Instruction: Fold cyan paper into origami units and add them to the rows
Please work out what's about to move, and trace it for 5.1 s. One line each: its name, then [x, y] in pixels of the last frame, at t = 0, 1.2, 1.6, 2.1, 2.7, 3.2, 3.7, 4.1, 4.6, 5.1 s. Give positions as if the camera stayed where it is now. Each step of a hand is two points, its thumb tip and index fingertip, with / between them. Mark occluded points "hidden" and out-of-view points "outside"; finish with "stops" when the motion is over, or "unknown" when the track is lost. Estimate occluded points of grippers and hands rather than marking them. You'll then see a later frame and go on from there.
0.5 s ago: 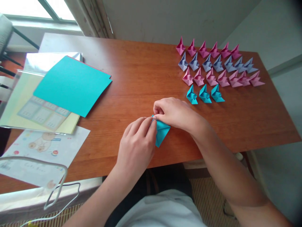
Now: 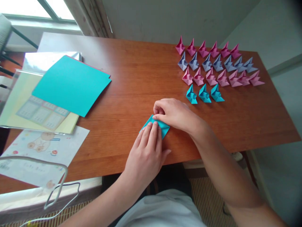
small folded cyan paper: [158, 127] [153, 126] [155, 127] [154, 131] [155, 128] [157, 129] [156, 130] [156, 129] [155, 131] [149, 131]
left hand: [168, 148]/[160, 127] [180, 162]/[164, 128] [172, 160]/[160, 130] [150, 161]/[144, 131] [167, 152]/[157, 130] [164, 152]/[157, 131] [156, 148]/[157, 133] [158, 148]/[157, 131] [155, 147]/[156, 127] [147, 131]/[148, 123]
right hand: [156, 115]/[157, 116] [162, 117]/[158, 119] [173, 139]/[162, 129] [173, 138]/[163, 130] [172, 136]/[163, 128] [178, 133]/[173, 123] [164, 125]/[166, 129] [163, 128]/[169, 131] [160, 136]/[160, 122] [167, 140]/[156, 128]

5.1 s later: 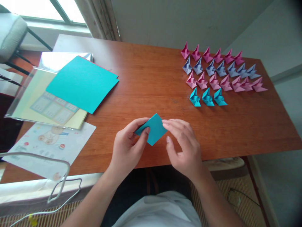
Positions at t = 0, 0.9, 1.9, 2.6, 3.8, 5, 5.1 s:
small folded cyan paper: [153, 129] [158, 129] [157, 122] [156, 122] stops
left hand: [152, 130]/[153, 122] [149, 137]/[156, 130] [154, 125]/[155, 114] [152, 123]/[154, 116] [152, 122]/[155, 115] [170, 145]/[164, 124] [171, 145]/[164, 125]
right hand: [171, 140]/[161, 126] [168, 132]/[159, 126] [163, 123]/[162, 125] [160, 120]/[163, 123] [161, 118]/[164, 121] [161, 115]/[162, 117] [161, 116]/[161, 117]

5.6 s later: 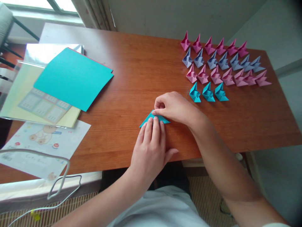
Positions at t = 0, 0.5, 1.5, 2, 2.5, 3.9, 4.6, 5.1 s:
left hand: [175, 149]/[162, 123] [181, 149]/[167, 124] [173, 155]/[161, 126] [169, 150]/[157, 125] [164, 144]/[158, 125] [154, 133]/[155, 119] [151, 123]/[151, 105] [157, 124]/[152, 121]
right hand: [155, 112]/[157, 113] [155, 112]/[157, 113] [155, 112]/[158, 114] [154, 111]/[157, 113] [168, 136]/[158, 125] [165, 123]/[163, 120] [166, 122]/[166, 118] [162, 120]/[168, 104]

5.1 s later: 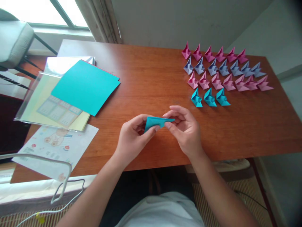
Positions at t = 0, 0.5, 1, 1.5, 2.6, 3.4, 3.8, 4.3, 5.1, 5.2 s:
small folded cyan paper: [157, 122] [155, 122] [156, 126] [157, 125] [160, 118] [167, 122] [159, 124] stops
left hand: [160, 128]/[156, 125] [159, 128]/[153, 124] [157, 124]/[153, 130] [154, 120]/[155, 123] [157, 128]/[155, 113] [162, 135]/[165, 118] [151, 131]/[161, 116] [152, 131]/[157, 116] [150, 124]/[157, 113] [155, 124]/[157, 113]
right hand: [166, 124]/[171, 109] [163, 123]/[165, 124] [165, 123]/[163, 126] [165, 122]/[166, 119] [164, 122]/[161, 117] [166, 124]/[164, 124] [162, 128]/[159, 118] [163, 128]/[155, 118] [169, 126]/[159, 122] [167, 128]/[157, 123]

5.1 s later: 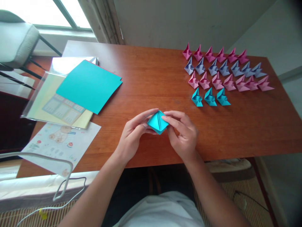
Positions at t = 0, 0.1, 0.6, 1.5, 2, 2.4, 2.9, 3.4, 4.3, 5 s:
small folded cyan paper: [158, 122] [158, 122] [156, 121] [165, 118] [167, 121] [167, 124] [165, 124] [157, 115] [156, 115] [162, 121]
left hand: [151, 122]/[157, 111] [155, 122]/[158, 112] [162, 128]/[156, 108] [163, 130]/[159, 126] [159, 129]/[160, 128] [161, 130]/[161, 130] [163, 130]/[161, 129] [158, 121]/[154, 121] [161, 125]/[158, 126] [164, 130]/[163, 132]
right hand: [169, 124]/[159, 120] [168, 126]/[158, 121] [166, 123]/[164, 111] [168, 122]/[170, 109] [166, 123]/[167, 116] [166, 116]/[166, 119] [158, 119]/[159, 123] [164, 119]/[160, 119] [164, 116]/[162, 118] [160, 118]/[160, 121]

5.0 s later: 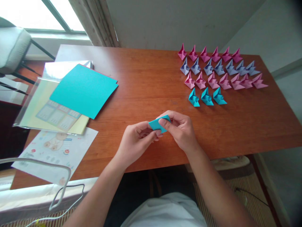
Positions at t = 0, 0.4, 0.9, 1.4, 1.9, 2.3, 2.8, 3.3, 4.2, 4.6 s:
small folded cyan paper: [159, 124] [161, 126] [160, 123] [160, 125] [155, 120] [157, 123] [158, 135] [159, 131] [155, 118] [154, 126]
left hand: [162, 133]/[162, 134] [162, 134]/[162, 137] [161, 131]/[160, 132] [162, 133]/[159, 137] [159, 130]/[157, 132] [160, 132]/[157, 135] [159, 129]/[156, 140] [163, 130]/[158, 134] [157, 127]/[153, 129] [154, 124]/[154, 126]
right hand: [157, 121]/[157, 124] [160, 120]/[159, 124] [169, 114]/[163, 118] [165, 118]/[163, 124] [163, 118]/[161, 121] [160, 121]/[159, 122] [158, 125]/[160, 130] [160, 121]/[160, 125] [166, 116]/[161, 116] [158, 123]/[158, 126]

